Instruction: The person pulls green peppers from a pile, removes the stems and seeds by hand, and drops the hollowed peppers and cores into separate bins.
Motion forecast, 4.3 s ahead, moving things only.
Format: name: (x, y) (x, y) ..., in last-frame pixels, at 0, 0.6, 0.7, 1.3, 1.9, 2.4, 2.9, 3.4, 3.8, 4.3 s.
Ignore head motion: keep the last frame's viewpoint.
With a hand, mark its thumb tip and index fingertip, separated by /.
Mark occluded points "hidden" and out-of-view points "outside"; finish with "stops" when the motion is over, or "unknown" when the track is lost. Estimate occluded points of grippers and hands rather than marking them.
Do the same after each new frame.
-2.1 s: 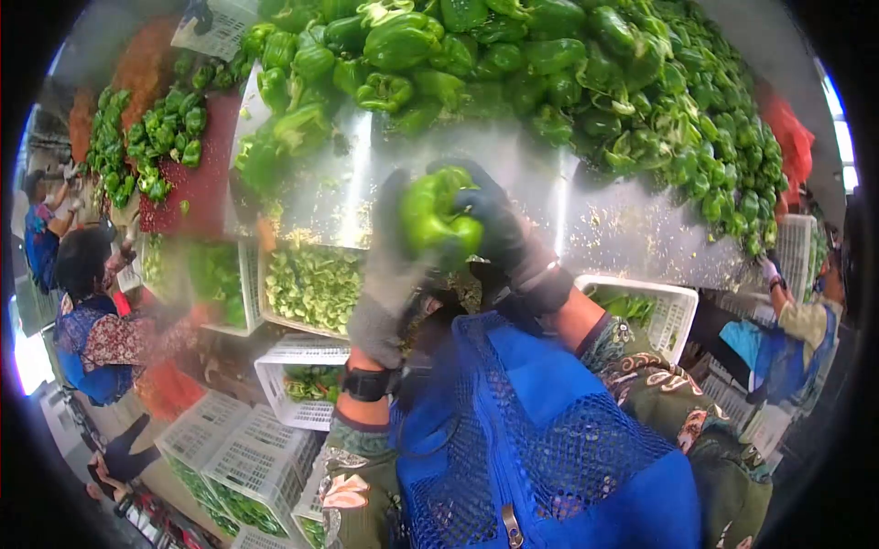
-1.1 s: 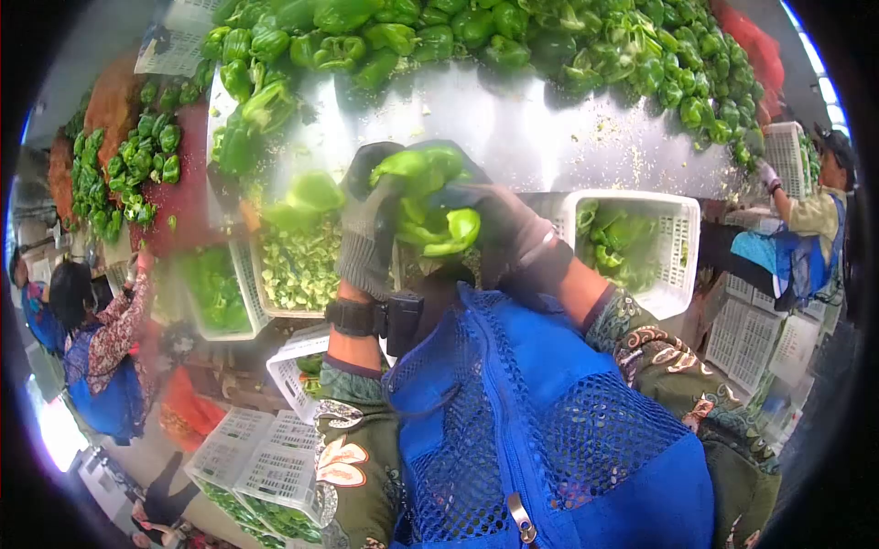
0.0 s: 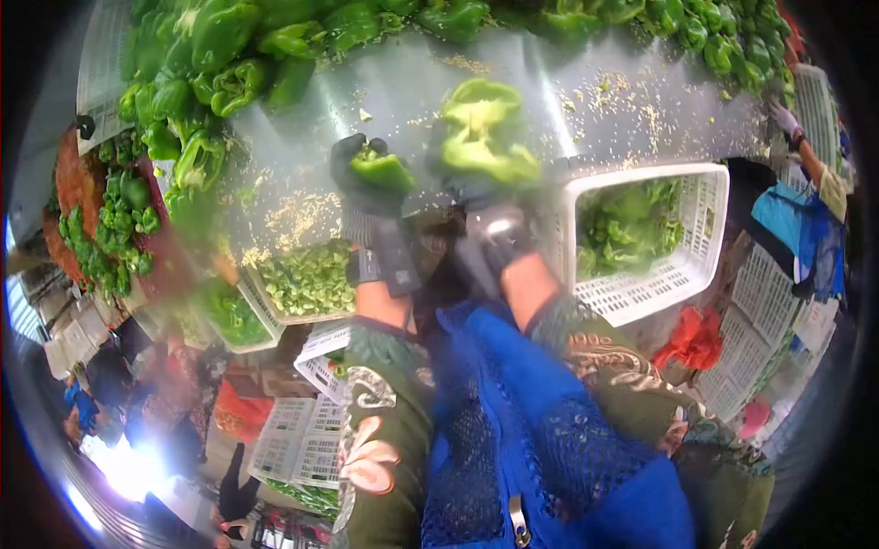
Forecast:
green bell pepper: (483, 133) (511, 209) (489, 205) (360, 276) (381, 262) (342, 313) (316, 317) (260, 340) hidden hidden
small green pepper piece: (382, 170) (446, 183) (416, 188) (518, 366) hidden hidden hidden hidden hidden hidden
left hand: (361, 144)/(369, 136) (474, 232)/(412, 183) (441, 236)/(385, 192) (459, 345)/(444, 291) (402, 282)/(341, 242) (362, 312)/(324, 288) (318, 329)/(299, 305) (295, 385)/(234, 385) (307, 453)/(247, 453) (323, 474)/(277, 485)
right hand: (489, 143)/(463, 130) (467, 210)/(450, 179) (462, 203)/(446, 171) (384, 286)/(361, 262) (394, 256)/(371, 214) (338, 318)/(313, 297) (309, 319)/(285, 292) (269, 368)/(203, 283) (165, 406)/(75, 383) (144, 470)/(86, 459)

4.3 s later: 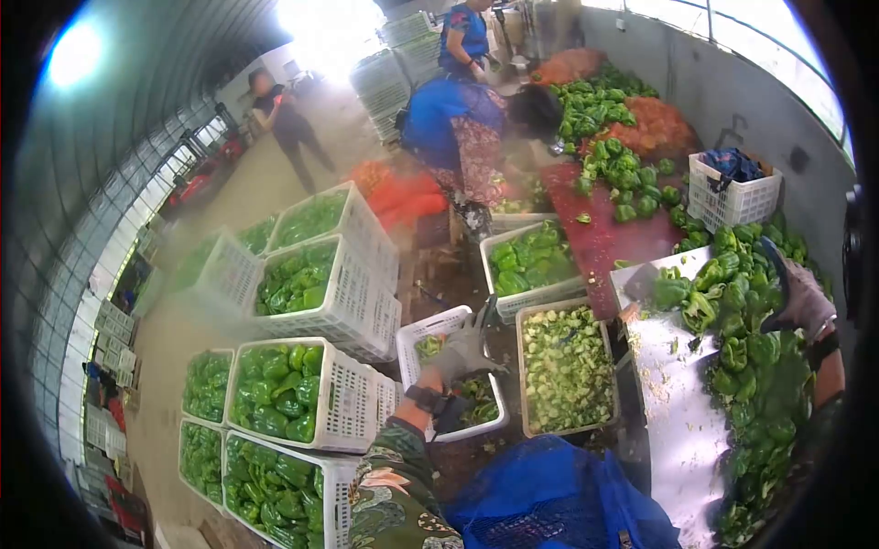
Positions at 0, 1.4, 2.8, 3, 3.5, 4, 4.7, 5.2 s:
green bell pepper: hidden (725, 385) (712, 388) (711, 395) (691, 412) outside hidden hidden
split green pepper with stem: (698, 309) (698, 309) (698, 309) (698, 309) (698, 309) (698, 309) (698, 327) (743, 366)
left hand: (502, 372)/(490, 300) (701, 392)/(706, 382) (692, 369)/(696, 371) (694, 401)/(700, 386) (674, 425)/(689, 410) (604, 377)/(599, 369) (697, 324)/(692, 307) (732, 367)/(732, 351)
right hand: (762, 336)/(762, 239) (739, 392)/(732, 371) (722, 388)/(718, 370) (723, 400)/(719, 379) (703, 414)/(710, 396) outside (705, 419)/(706, 416) (751, 373)/(745, 361)

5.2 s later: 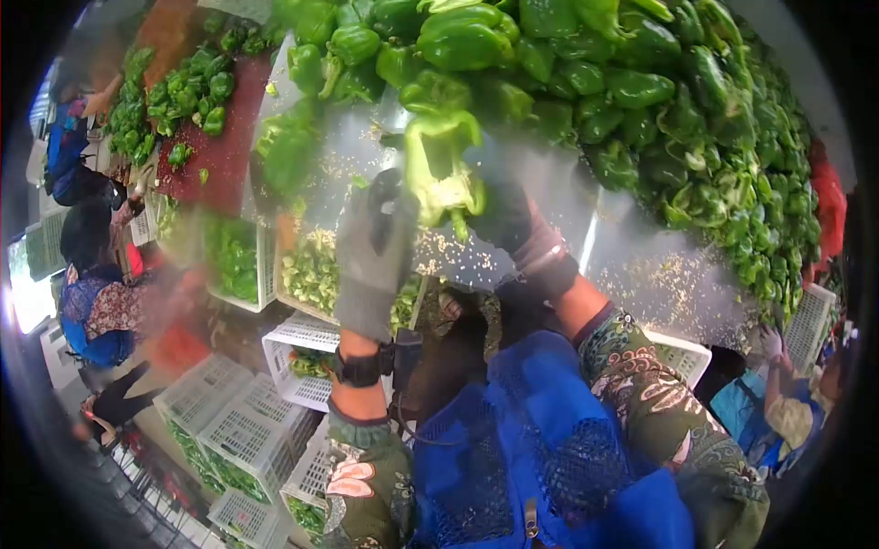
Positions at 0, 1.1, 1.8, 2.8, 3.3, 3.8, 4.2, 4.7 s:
split green pepper with stem: (442, 167) (382, 383) (514, 337) (600, 272) (650, 368) hidden hidden hidden
green bell pepper: hidden hidden hidden hidden hidden hidden (608, 183) (626, 285)
left hand: (417, 206)/(394, 170) (479, 403)/(439, 371) (333, 376)/(328, 336) (421, 312)/(413, 285) (633, 218)/(653, 183) (611, 215)/(617, 170) (617, 192)/(608, 147) (645, 300)/(635, 276)
right hand: (476, 154)/(448, 132) (455, 335)/(456, 298) (584, 278)/(499, 252) (583, 272)/(580, 244) (646, 386)/(661, 372) (625, 175)/(632, 175) (624, 170)/(625, 178) (654, 308)/(647, 254)

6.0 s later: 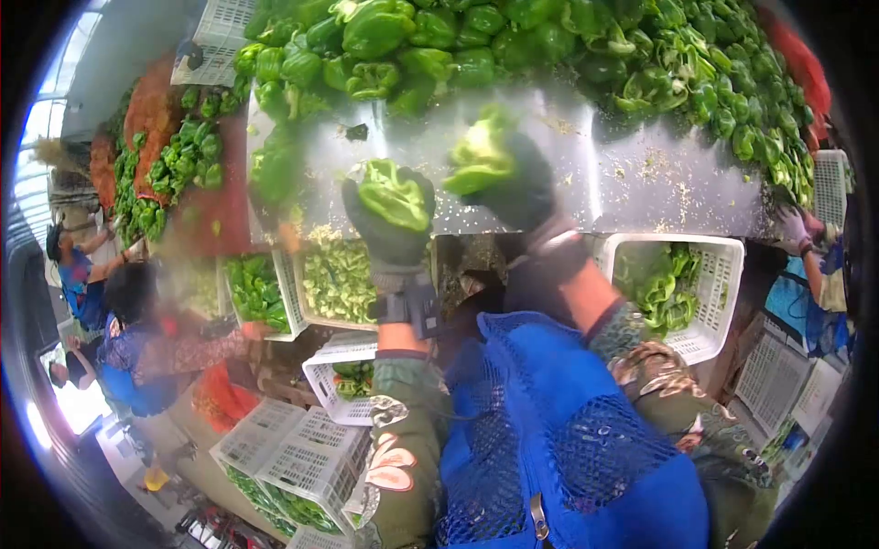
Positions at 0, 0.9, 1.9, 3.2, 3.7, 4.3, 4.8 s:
green bell pepper: (481, 155) (584, 152) (584, 152) (488, 171) (464, 168) (498, 161) (510, 183)
green pepper half: (393, 195) (437, 168) (619, 240) hidden hidden hidden hidden
left hand: (363, 186)/(390, 160) (423, 145)/(431, 141) (580, 173)/(582, 137) (481, 182)/(463, 165) (458, 168)/(449, 162) (506, 197)/(487, 152) (436, 199)/(422, 178)
right hand: (515, 134)/(480, 123) (508, 186)/(513, 163) (622, 244)/(623, 231) (508, 176)/(499, 157) (502, 157)/(483, 161) (518, 151)/(507, 129) (553, 151)/(507, 154)

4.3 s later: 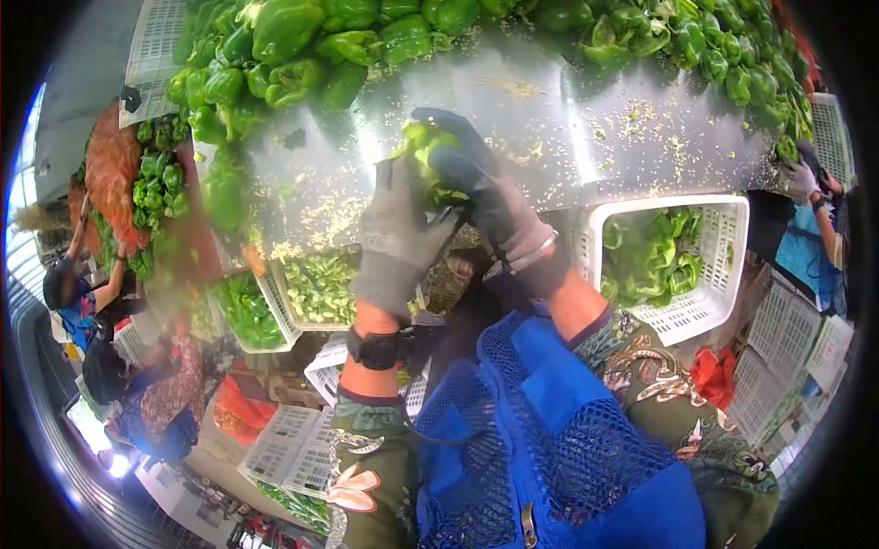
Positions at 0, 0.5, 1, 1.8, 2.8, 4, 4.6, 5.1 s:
green bell pepper: (430, 158) (450, 182) (415, 193) (632, 233) hidden hidden hidden hidden
split green pepper with seeds: (224, 192) (224, 192) (224, 192) (224, 192) (353, 144) (332, 212) (348, 182) (384, 196)
left hand: (445, 203)/(409, 152) (359, 222)/(344, 196) (443, 234)/(423, 205) (283, 294)/(263, 285) (296, 139)/(319, 118) (292, 342)/(235, 301) (331, 278)/(277, 241) (308, 250)/(303, 223)
right hand: (440, 152)/(426, 120) (494, 136)/(438, 148) (437, 181)/(406, 175) (615, 245)/(625, 205) (315, 94)/(305, 97) (255, 311)/(241, 270) (297, 238)/(293, 190) (381, 201)/(373, 170)

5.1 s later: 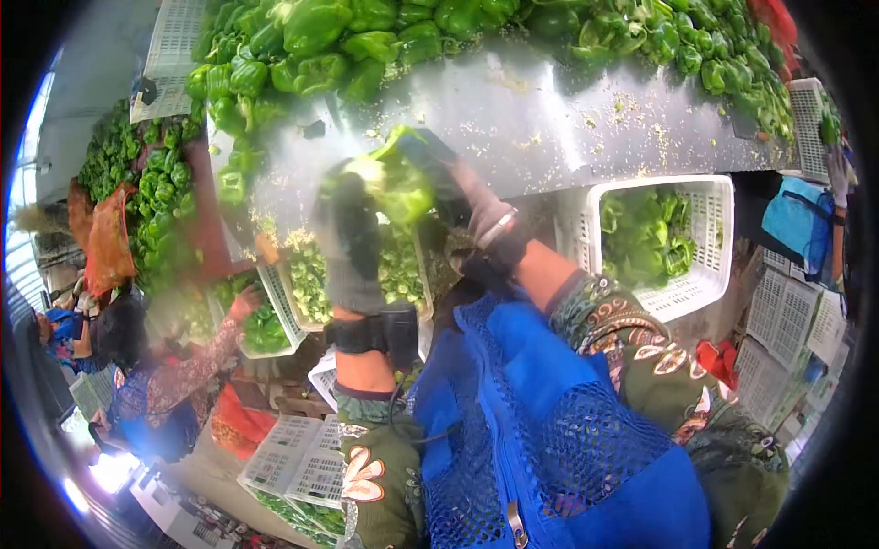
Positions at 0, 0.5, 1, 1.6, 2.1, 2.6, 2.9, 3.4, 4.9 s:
split green pepper with seeds: (398, 178) (417, 193) (512, 182) hidden hidden hidden hidden hidden hidden
broken green pepper piece: (233, 185) (233, 185) (233, 185) (233, 185) (233, 185) (233, 185) (233, 185) (259, 152) (424, 98)
left hand: (345, 196)/(340, 177) (435, 225)/(413, 187) (389, 206)/(383, 194) (590, 195)/(599, 168) (499, 139)/(495, 114) (331, 227)/(308, 218) (280, 170)/(265, 168) (248, 147)/(238, 159) (417, 139)/(383, 90)
right hand: (409, 159)/(400, 137) (459, 184)/(434, 165) (525, 186)/(528, 164) (678, 141)/(690, 131) (503, 109)/(500, 79) (314, 206)/(300, 186) (322, 185)/(304, 170) (341, 153)/(325, 139) (438, 74)/(405, 71)

